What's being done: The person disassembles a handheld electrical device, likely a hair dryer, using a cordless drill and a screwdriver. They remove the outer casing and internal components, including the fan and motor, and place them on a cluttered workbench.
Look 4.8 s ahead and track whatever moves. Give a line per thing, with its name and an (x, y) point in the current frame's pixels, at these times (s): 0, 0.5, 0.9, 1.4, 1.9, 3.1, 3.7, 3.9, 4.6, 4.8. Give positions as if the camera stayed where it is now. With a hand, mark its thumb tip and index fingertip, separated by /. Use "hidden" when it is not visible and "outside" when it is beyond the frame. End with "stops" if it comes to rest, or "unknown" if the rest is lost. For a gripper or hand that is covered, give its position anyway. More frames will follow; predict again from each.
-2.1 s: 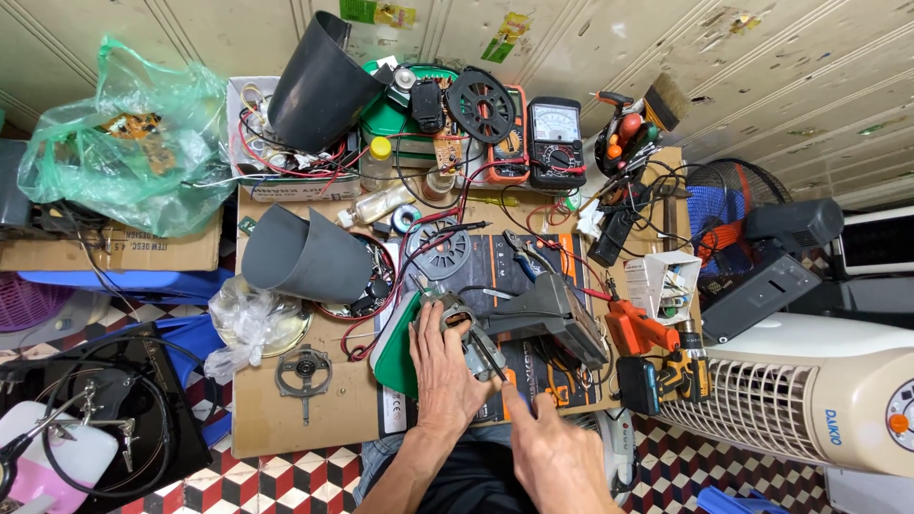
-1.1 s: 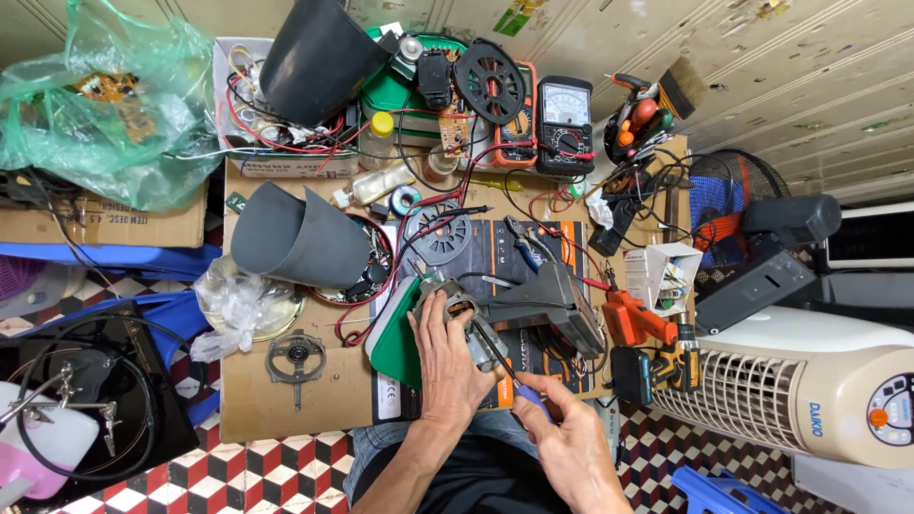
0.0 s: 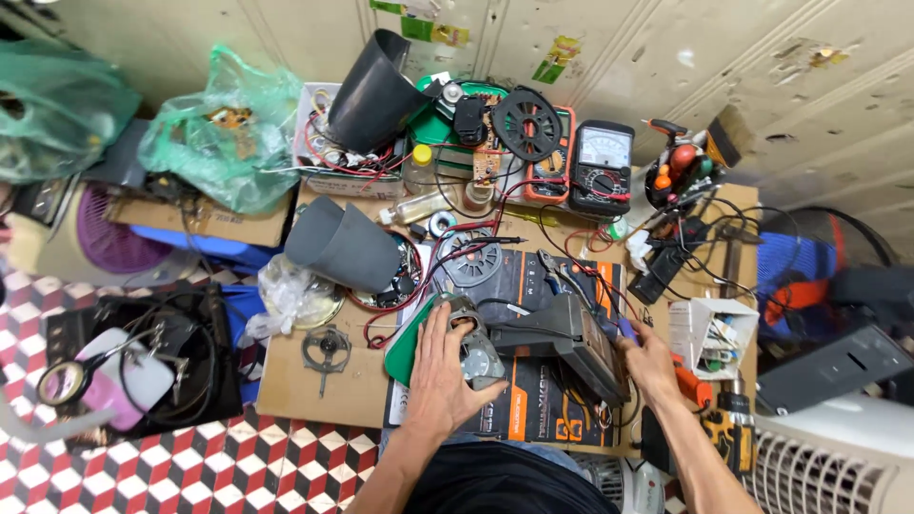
purple-handled screwdriver: (615, 314) (589, 291) stops
metal fan motor with wires: (468, 340) (464, 340) (460, 321) (429, 307) stops
dark grey plastic fan stand: (567, 336) (551, 330) (553, 326) (538, 356) (533, 354) (530, 366) (527, 386) (527, 390) stops
green plastic lid: (408, 347) (408, 347) (401, 348) (432, 344) (397, 354) stops
left hand: (501, 384)/(465, 325) (488, 384)/(470, 326) (489, 366)/(466, 307) (468, 326)/(427, 311) (422, 340)/(421, 353) (431, 354)/(438, 346) (442, 352)/(452, 342) (443, 351)/(452, 343) (442, 350)/(442, 342) (440, 351)/(438, 342)
right hand: (621, 338)/(630, 320) (565, 379)/(579, 302) (557, 350)/(571, 284) (515, 331)/(520, 300) (514, 333)/(513, 306) (518, 338)/(521, 323) (485, 324)/(482, 317) stops

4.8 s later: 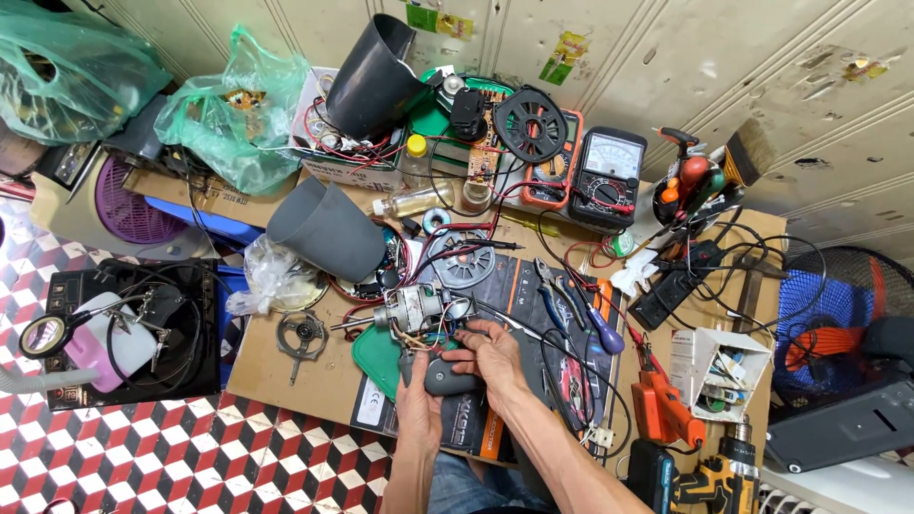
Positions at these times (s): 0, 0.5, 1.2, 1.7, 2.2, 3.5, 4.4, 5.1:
metal fan motor with wires: (416, 307) (416, 307) (416, 307) (429, 301) (428, 301) (432, 300) (411, 325) (402, 337)
dark grey plastic fan stand: (508, 417) (511, 421) (512, 424) (508, 426) (506, 414) (510, 405) (548, 416) (537, 411)
left hand: (419, 355)/(420, 347) (419, 355)/(422, 346) (424, 351)/(429, 346) (436, 337)/(439, 347) (468, 347)/(432, 337) (496, 340)/(435, 331) (459, 355)/(410, 357) (436, 362)/(412, 368)
right hand: (466, 334)/(467, 325) (474, 336)/(473, 324) (476, 338)/(474, 324) (483, 330)/(478, 318) (494, 324)/(487, 307) (497, 317)/(491, 300) (474, 338)/(468, 307) (467, 347)/(465, 330)

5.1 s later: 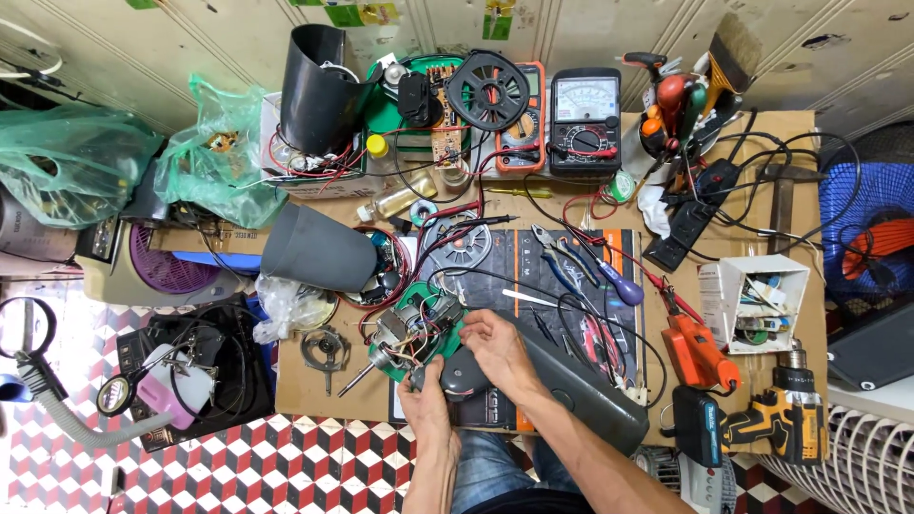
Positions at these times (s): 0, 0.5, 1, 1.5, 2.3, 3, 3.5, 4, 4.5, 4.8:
metal fan motor with wires: (407, 337) (410, 340) (405, 334) (412, 332) (402, 332) (389, 341) (413, 335) (423, 317) stops
left hand: (439, 358)/(422, 365) (446, 376)/(413, 374) (440, 354)/(400, 289) (438, 351)/(410, 292) (436, 346)/(400, 297) (422, 349)/(391, 297) (456, 347)/(434, 288) (441, 344)/(416, 285) stops
right hand: (467, 336)/(463, 318) (452, 330)/(454, 328) (450, 324)/(454, 324) (467, 327)/(463, 315) unknown

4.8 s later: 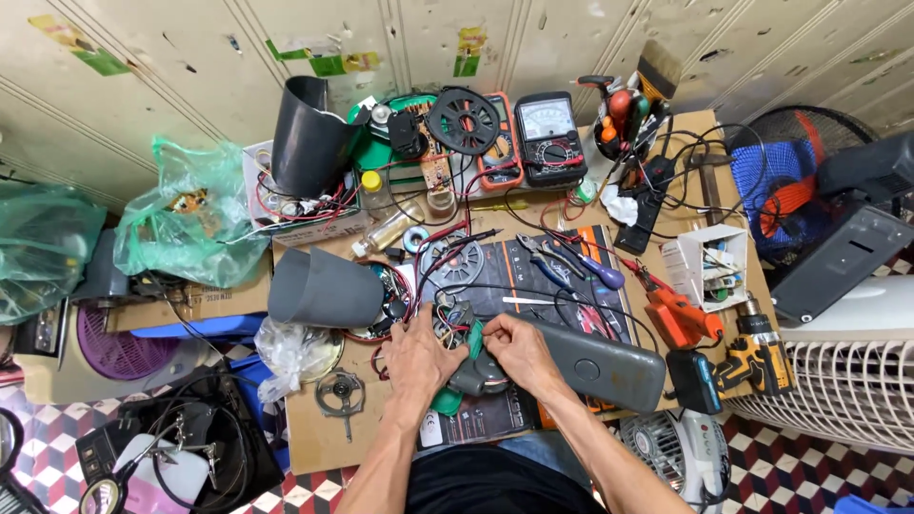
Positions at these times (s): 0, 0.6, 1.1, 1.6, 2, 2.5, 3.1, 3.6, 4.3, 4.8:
right hand: (486, 339)/(486, 335) (477, 335)/(475, 328) (475, 332)/(474, 327) (474, 334)/(473, 333) (473, 333)/(472, 335) (472, 331)/(473, 328) (477, 330)/(474, 321) (469, 333)/(472, 317) (546, 287)/(544, 283) (604, 279)/(613, 266)

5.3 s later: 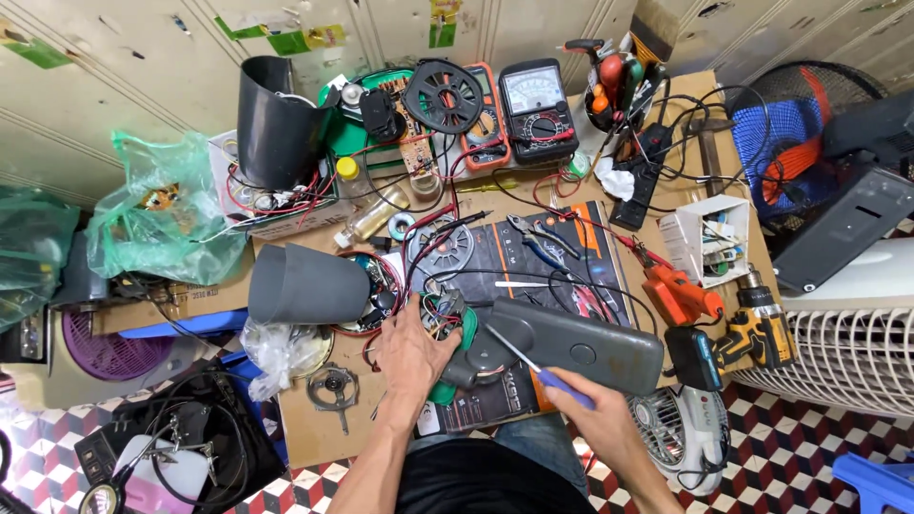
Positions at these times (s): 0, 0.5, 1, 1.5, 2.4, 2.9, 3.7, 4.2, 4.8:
purple-handled screwdriver: (541, 373) (526, 371) (523, 372) (522, 368) (522, 356) (522, 351) (531, 360) stops
left hand: (458, 336)/(411, 296) (459, 338)/(412, 296) (459, 337)/(411, 297) (459, 337)/(411, 297) (459, 337)/(411, 295) (459, 337)/(409, 295) (458, 335)/(410, 293) (461, 338)/(464, 325) (455, 347)/(413, 279)
right hand: (554, 392)/(551, 370) (534, 388)/(534, 370) (533, 390)/(534, 369) (532, 385)/(535, 365) (520, 371)/(538, 357) (525, 365)/(539, 342) (518, 351)/(523, 361) (521, 357)/(529, 355) (529, 372)/(532, 343)

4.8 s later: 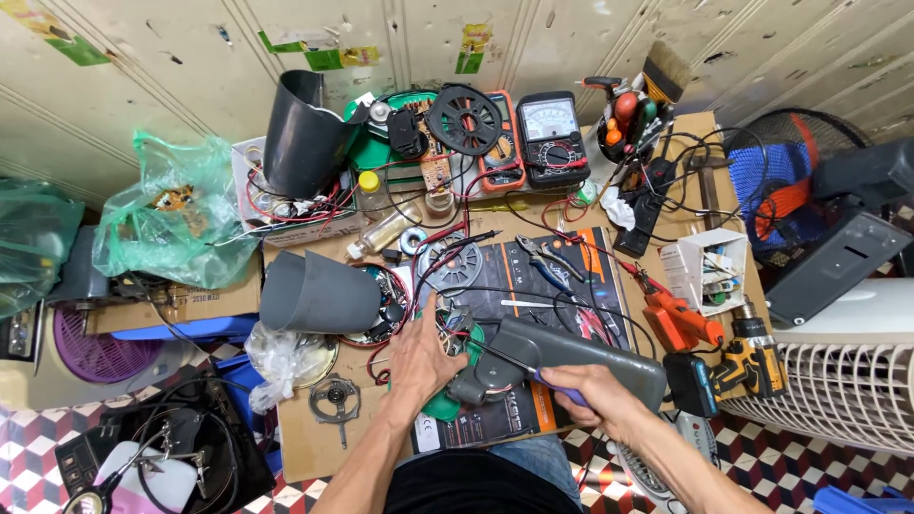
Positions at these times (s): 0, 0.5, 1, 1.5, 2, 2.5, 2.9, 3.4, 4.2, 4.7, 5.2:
purple-handled screwdriver: (537, 374) (532, 382) (530, 370) (532, 366) (536, 367) (541, 377) (533, 366) (531, 366) (537, 376) (560, 281) (537, 303)
metal fan motor with wires: (444, 333) (443, 333) (444, 329) (443, 332) (448, 332) (445, 332) (446, 330) (445, 329) (445, 329) (444, 329) (444, 380)
dark grey plastic fan stand: (574, 361) (574, 361) (574, 361) (574, 361) (574, 361) (574, 361) (574, 361) (574, 361) (574, 361) (574, 361) (548, 403)
left hand: (465, 361)/(426, 292) (464, 359)/(425, 302) (463, 357)/(424, 300) (466, 358)/(424, 300) (468, 360)/(427, 300) (466, 358)/(428, 301) (465, 357)/(427, 301) (464, 358)/(426, 301) (464, 357)/(428, 299) (470, 353)/(418, 295) (417, 369)/(404, 359)
right hand: (540, 388)/(544, 359) (536, 380)/(533, 392) (532, 383)/(541, 385) (537, 382)/(545, 361) (539, 376)/(543, 367) (533, 372)/(536, 385) (530, 378)/(536, 375) (527, 379)/(533, 370) (527, 365)/(539, 390) (565, 313)/(577, 289) (524, 413)/(510, 339)

